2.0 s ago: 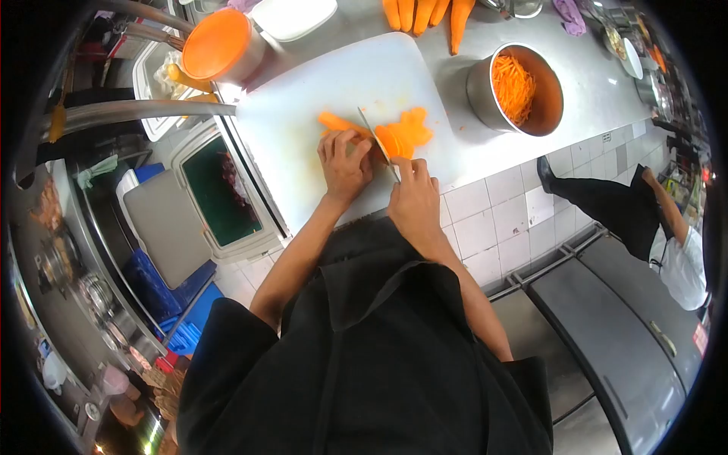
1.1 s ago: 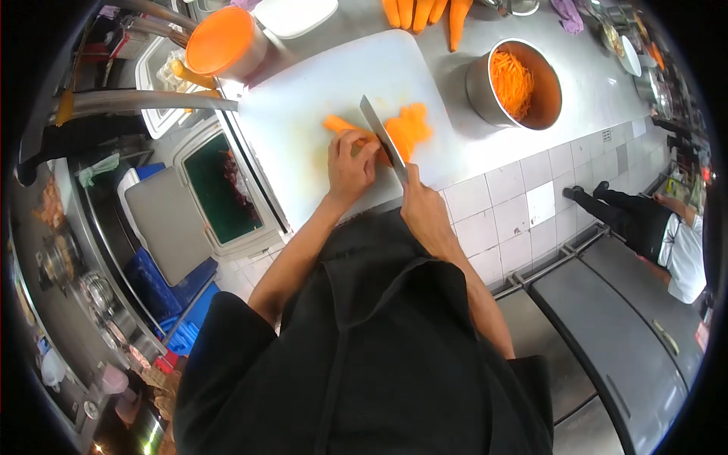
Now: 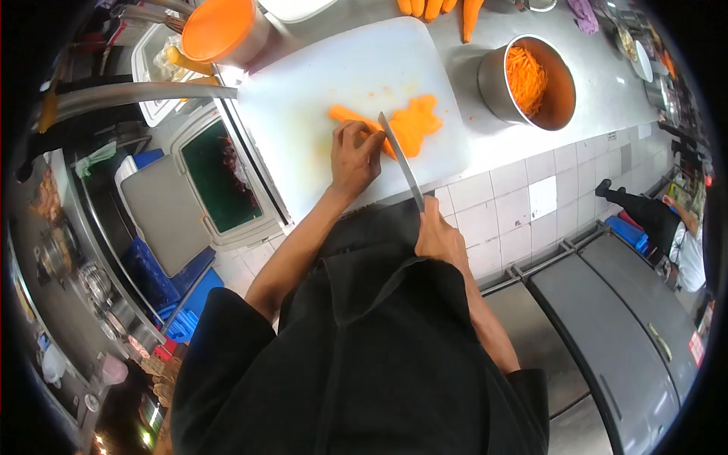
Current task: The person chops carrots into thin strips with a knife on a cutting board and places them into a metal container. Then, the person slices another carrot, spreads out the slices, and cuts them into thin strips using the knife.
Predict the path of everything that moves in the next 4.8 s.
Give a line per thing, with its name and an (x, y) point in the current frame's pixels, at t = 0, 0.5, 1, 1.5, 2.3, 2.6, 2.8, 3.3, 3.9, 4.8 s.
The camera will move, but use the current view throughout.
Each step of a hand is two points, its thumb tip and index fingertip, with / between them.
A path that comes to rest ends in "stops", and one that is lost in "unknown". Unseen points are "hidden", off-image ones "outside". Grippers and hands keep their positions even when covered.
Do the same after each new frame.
steel cleaver knife: (405, 171) (399, 157) (389, 143) (387, 143) (391, 151) (396, 152) (399, 165) (386, 146) stops
left hand: (374, 140)/(382, 130) (372, 142)/(379, 130) (371, 140)/(376, 131) (373, 138)/(385, 123) (372, 137)/(375, 120) (370, 138)/(371, 129) (371, 138)/(375, 127) (365, 135)/(371, 123) (364, 144)/(368, 133) (366, 136)/(358, 122)
right hand: (421, 213)/(427, 206) (421, 212)/(420, 190) (407, 188)/(407, 175) (396, 178)/(401, 154) (403, 197)/(411, 177) (412, 197)/(416, 181) (420, 223)/(420, 196) (406, 194)/(405, 177) (405, 195)/(405, 181) (406, 189)/(405, 162)

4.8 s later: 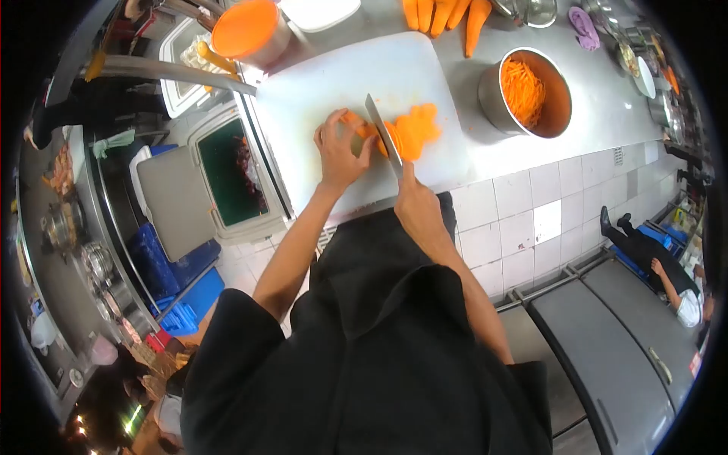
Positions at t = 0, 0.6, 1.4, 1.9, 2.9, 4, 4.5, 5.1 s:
steel cleaver knife: (389, 146) (392, 152) (388, 152) (391, 156) (387, 153) (375, 139) (375, 142) (375, 158)
left hand: (370, 137)/(363, 123) (368, 144)/(371, 136) (367, 146)/(372, 136) (366, 141)/(370, 132) (362, 141)/(366, 133) (359, 141)/(363, 131) (356, 142)/(360, 130) (357, 138)/(364, 118)
right hand: (405, 189)/(405, 163) (415, 207)/(413, 181) (408, 197)/(407, 184) (411, 198)/(409, 182) (407, 197)/(405, 174) (398, 182)/(394, 163) (401, 186)/(399, 164) (374, 173)/(380, 145)

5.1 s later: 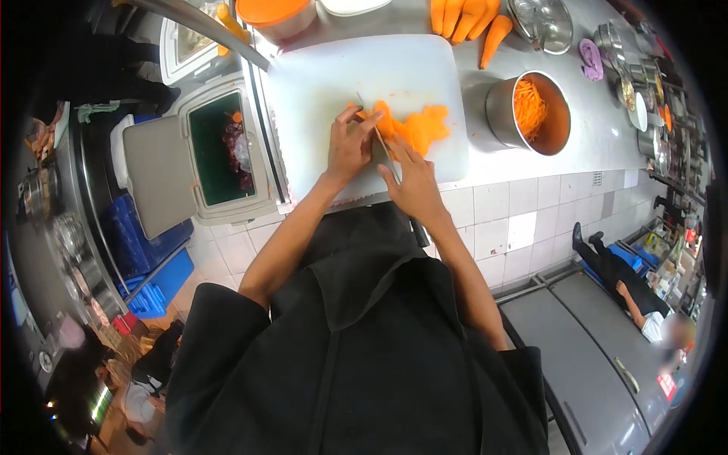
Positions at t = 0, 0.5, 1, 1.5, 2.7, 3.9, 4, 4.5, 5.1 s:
left hand: (368, 129)/(382, 111) (369, 127)/(386, 109) (369, 126)/(384, 110) (370, 127)/(383, 110) (369, 131)/(381, 111) (371, 138)/(369, 125) (369, 138)/(371, 127) (369, 141)/(375, 133) (368, 141)/(375, 132)
right hand: (384, 166)/(393, 139) (391, 107)/(398, 99) (407, 135)/(418, 134) (380, 112)/(389, 110) (400, 119)/(404, 119) (400, 186)/(406, 177) (403, 196)/(405, 184) (405, 216)/(407, 192) (396, 209)/(400, 191)

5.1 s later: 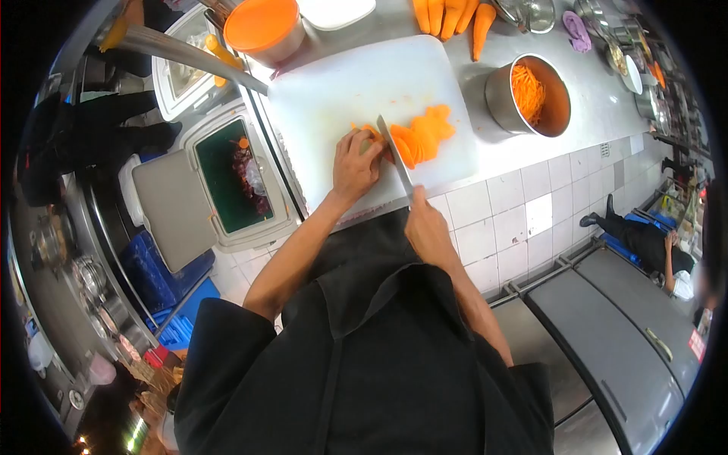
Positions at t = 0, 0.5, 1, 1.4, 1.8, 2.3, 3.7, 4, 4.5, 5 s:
steel cleaver knife: (399, 165) (394, 156) (399, 163) (399, 165) (393, 155) (391, 157) (394, 158) (385, 148) (384, 149) (393, 161)
left hand: (377, 150)/(383, 140) (372, 148)/(378, 141) (375, 147)/(380, 139) (375, 147)/(380, 139) (372, 147)/(376, 139) (371, 146)/(375, 138) (369, 145)/(376, 136) (368, 146)/(373, 136) (366, 137)/(365, 130) (368, 144)/(372, 135)
right hand: (415, 213)/(416, 194) (395, 189)/(399, 153) (415, 208)/(416, 194) (414, 210)/(414, 195) (407, 197)/(408, 180) (401, 193)/(406, 182) (412, 203)/(412, 184) (400, 183)/(403, 157) (391, 184)/(399, 160) (411, 210)/(412, 193)

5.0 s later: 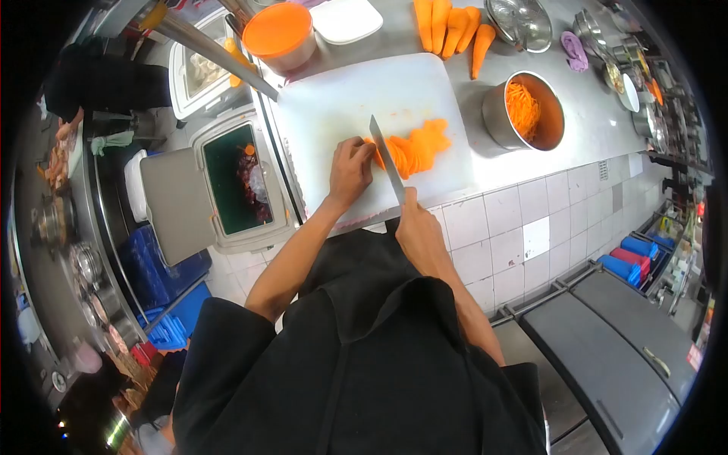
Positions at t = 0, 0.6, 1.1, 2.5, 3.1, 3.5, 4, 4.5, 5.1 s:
left hand: (368, 153)/(372, 144) (366, 148)/(371, 140) (365, 148)/(367, 138) (363, 147)/(365, 139) (360, 152)/(366, 141) (361, 147)/(366, 139) stops
right hand: (405, 215)/(407, 198) (404, 202)/(405, 184) (402, 195)/(403, 176) (395, 191)/(402, 175) (393, 195)/(401, 180) (402, 208)/(404, 189) (398, 198)/(401, 176) (394, 188)/(400, 173) (396, 196)/(401, 181)

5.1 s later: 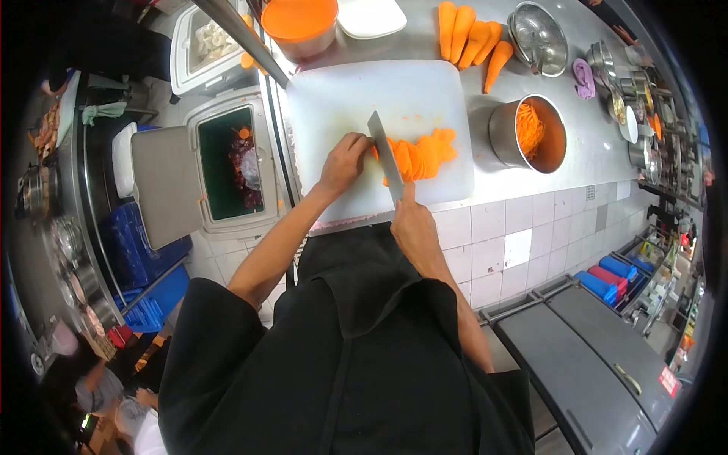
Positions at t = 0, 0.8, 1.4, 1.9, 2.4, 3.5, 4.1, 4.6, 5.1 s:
steel cleaver knife: (389, 163) (378, 159) (378, 160) (368, 166) (374, 178) (378, 178) (379, 171) (412, 166) (391, 69)
right hand: (400, 202)/(407, 187) (379, 177)/(387, 153) (368, 181)/(384, 157) (362, 183)/(380, 152) (391, 156)/(398, 141) (378, 140)/(392, 135) (377, 210)/(389, 194) (423, 210)/(423, 205) (428, 98)/(413, 84)

